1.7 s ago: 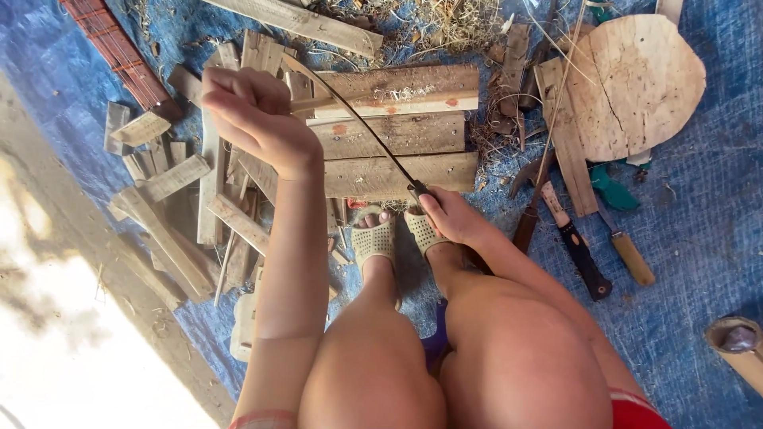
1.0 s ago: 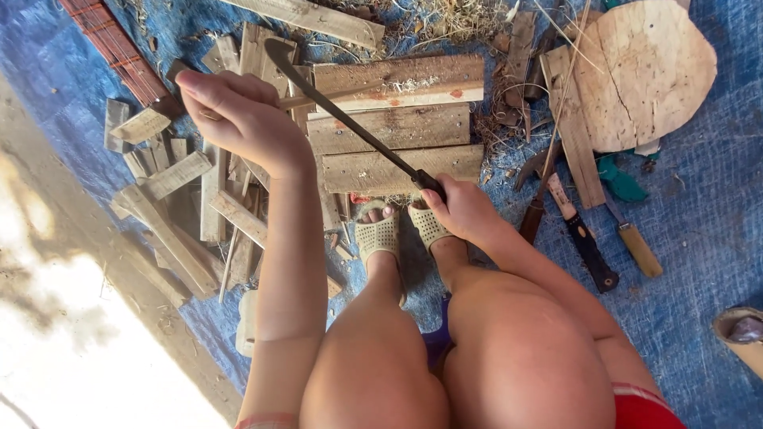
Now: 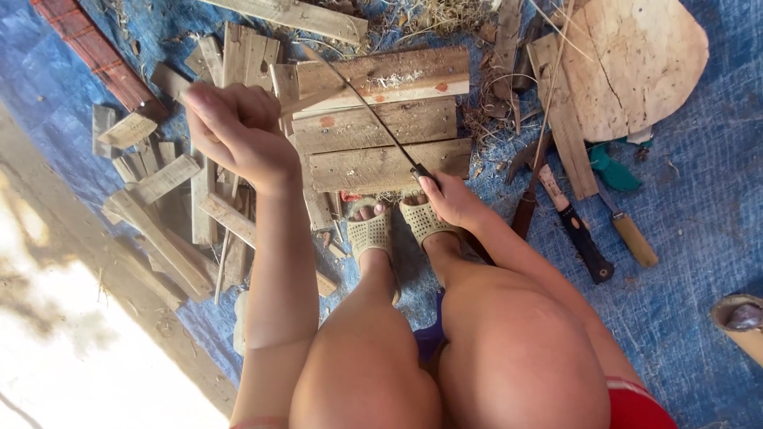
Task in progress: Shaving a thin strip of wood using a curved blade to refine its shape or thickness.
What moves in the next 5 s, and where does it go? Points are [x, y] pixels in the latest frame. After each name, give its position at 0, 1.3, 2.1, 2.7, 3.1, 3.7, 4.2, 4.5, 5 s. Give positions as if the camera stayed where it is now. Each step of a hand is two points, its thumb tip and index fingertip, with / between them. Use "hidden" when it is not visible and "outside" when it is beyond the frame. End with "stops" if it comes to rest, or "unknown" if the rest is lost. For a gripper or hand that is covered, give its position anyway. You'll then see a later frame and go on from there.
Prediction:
curved billhook knife: [396, 142] [402, 135] [382, 148] [392, 143] [386, 146] [386, 147] [400, 143] [408, 140] [442, 133]
thin wooden strip: [287, 108] [234, 112] [275, 110] [276, 107] [279, 106] [284, 111] [284, 119] [217, 135] [261, 129]
left hand: [190, 101]/[235, 121] [124, 103]/[165, 103] [160, 97]/[218, 126] [173, 83]/[227, 117] [174, 77]/[221, 107] [175, 85]/[222, 117] [166, 108]/[230, 144] outside/[63, 220] [150, 159]/[202, 173]
right hand: [423, 181]/[420, 192] [429, 179]/[429, 194] [416, 190]/[413, 201] [420, 179]/[426, 205] [421, 179]/[426, 205] [419, 185]/[425, 205] [432, 184]/[428, 199] [441, 186]/[442, 181] [459, 179]/[450, 198]

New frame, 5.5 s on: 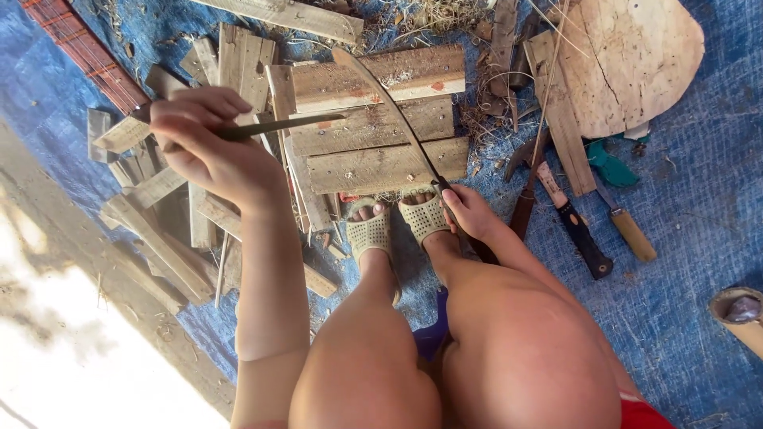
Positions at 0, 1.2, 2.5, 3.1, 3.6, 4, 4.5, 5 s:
curved billhook knife: [417, 145] [380, 164] [378, 155] [373, 168] [387, 160] [385, 154] [378, 157] [426, 129]
thin wooden strip: [253, 130] [276, 127] [278, 135] [268, 145] [269, 148] [277, 147] [247, 152] [203, 150]
left hand: [156, 136]/[208, 124] [171, 123]/[230, 153] [191, 134]/[248, 160] [166, 153]/[223, 177] [165, 155]/[222, 180] [185, 153]/[240, 179] [117, 172]/[191, 187] [33, 208]/[131, 201]
right hand: [446, 192]/[441, 205] [419, 193]/[419, 218] [422, 184]/[424, 215] [412, 188]/[414, 215] [423, 190]/[420, 199] [425, 185]/[422, 205] [420, 192]/[425, 204] [455, 177]/[452, 180]

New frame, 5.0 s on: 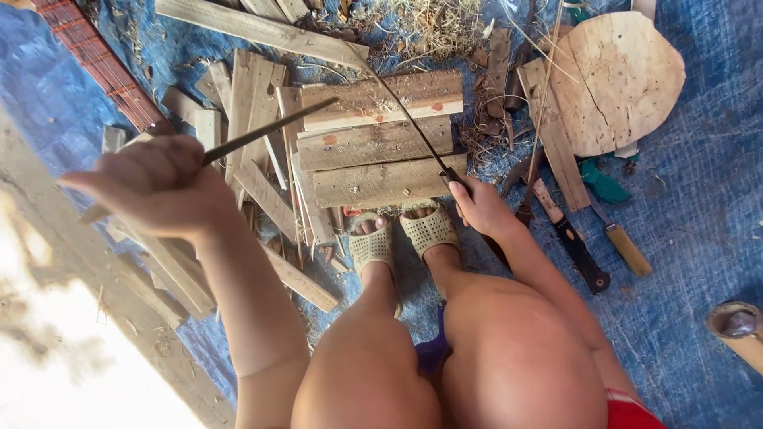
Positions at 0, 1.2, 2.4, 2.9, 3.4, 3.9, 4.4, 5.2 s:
curved billhook knife: [426, 141] [453, 125] [394, 197] [395, 191] [398, 179] [419, 128] [382, 204] [490, 77]
thin wooden strip: [221, 150] [307, 73] [377, 139] [366, 139] [353, 144] [349, 173] [359, 161] [309, 176]
left hand: [63, 198]/[151, 196] [323, 96]/[312, 88] [365, 220]/[368, 205] [359, 209]/[366, 200] [350, 184]/[347, 215] [342, 197]/[356, 217] [345, 224]/[357, 213] [306, 210]/[326, 221]
right hand: [453, 187]/[450, 190] [466, 193]/[456, 181] [437, 217]/[447, 198] [426, 210]/[446, 190] [425, 195]/[449, 182] [443, 169]/[461, 162] [416, 212]/[430, 200] [500, 113]/[508, 128]

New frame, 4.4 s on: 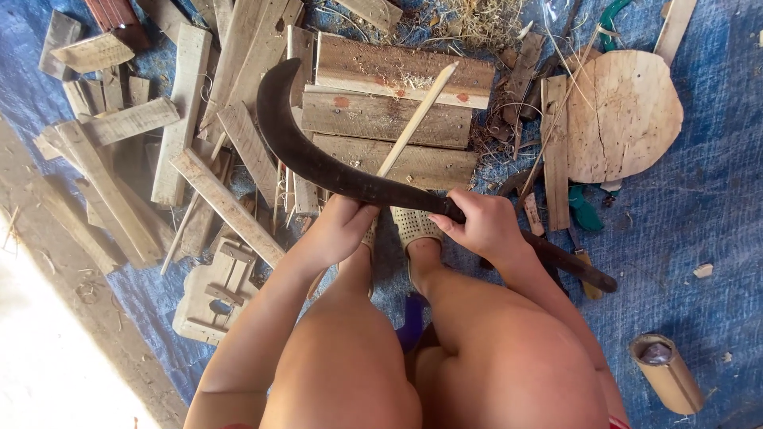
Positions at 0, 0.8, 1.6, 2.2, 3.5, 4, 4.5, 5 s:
curved billhook knife: [399, 195] [541, 92] [468, 125] [393, 152] [388, 158] [392, 162] [392, 158] [406, 154]
thin wooden strip: [398, 147] [337, 149] [322, 87] [327, 97] [320, 97] [326, 93] [332, 88] [335, 86]
left hand: [368, 212]/[381, 202] [326, 186]/[344, 203] [315, 80]/[330, 51] [330, 85]/[321, 53] [310, 79]/[317, 79] [324, 75]/[328, 69] [325, 71]/[322, 50] [332, 72]/[328, 51]
right hand: [435, 213]/[450, 203] [541, 132]/[542, 149] [485, 186]/[481, 194] [427, 196]/[431, 220] [419, 198]/[424, 222] [427, 206]/[435, 234] [429, 205]/[437, 232] [433, 194]/[439, 228]

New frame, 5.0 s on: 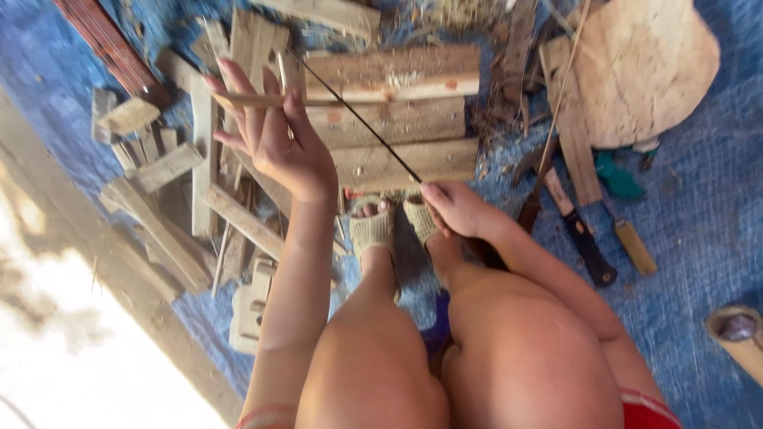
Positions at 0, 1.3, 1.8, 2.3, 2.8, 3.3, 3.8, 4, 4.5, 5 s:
curved billhook knife: [391, 151] [388, 158] [389, 152] [374, 166] [378, 168] [438, 115] [403, 157] [415, 138] [438, 118] [433, 124]
thin wooden strip: [298, 102] [290, 158] [292, 194] [296, 192] [294, 200] [283, 210] [293, 213] [291, 227] [275, 219] [265, 150]
left hand: [291, 90]/[286, 72] [292, 130]/[312, 134] [286, 173]/[286, 149] [290, 179]/[278, 150] [282, 190]/[251, 160] [283, 190]/[234, 152] [297, 195]/[265, 156] [301, 204]/[276, 168] [288, 198]/[267, 172] [264, 118]/[275, 122]
right hand: [424, 185]/[437, 217] [418, 192]/[423, 215] [416, 182]/[433, 177] [412, 193]/[422, 194] [418, 189]/[433, 188] [456, 159]/[464, 188] [437, 188]/[444, 184] [448, 166]/[455, 188] [461, 157]/[463, 185] [454, 162]/[456, 189]

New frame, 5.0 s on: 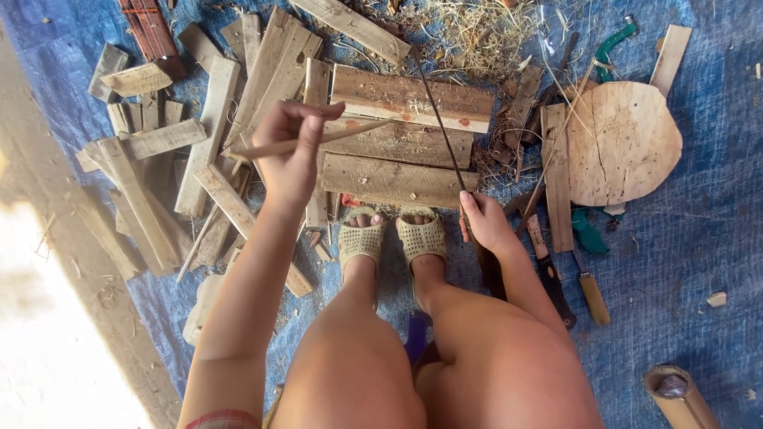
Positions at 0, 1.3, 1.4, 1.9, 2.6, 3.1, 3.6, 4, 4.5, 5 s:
curved billhook knife: [451, 153] [434, 169] [436, 168] [432, 175] [435, 176] [428, 170] [421, 175] [432, 177] [425, 174] [440, 170]
thin wooden strip: [310, 141] [369, 91] [374, 92] [366, 99] [376, 101] [367, 101] [364, 108] [375, 106] [346, 108] [327, 92]
left hand: [320, 110]/[324, 117] [365, 47]/[374, 94] [375, 50]/[382, 102] [349, 57]/[376, 103] [361, 59]/[389, 107] [336, 56]/[363, 95] [338, 65]/[363, 113] [352, 59]/[369, 110] [258, 82]/[304, 114] [205, 71]/[270, 114]
right hand: [464, 192]/[460, 217] [451, 198]/[447, 232] [454, 196]/[446, 231] [448, 202]/[447, 238] [450, 201]/[442, 235] [446, 199]/[439, 231] [441, 205]/[444, 242] [449, 208]/[450, 249] [444, 208]/[446, 234] [458, 207]/[457, 227]

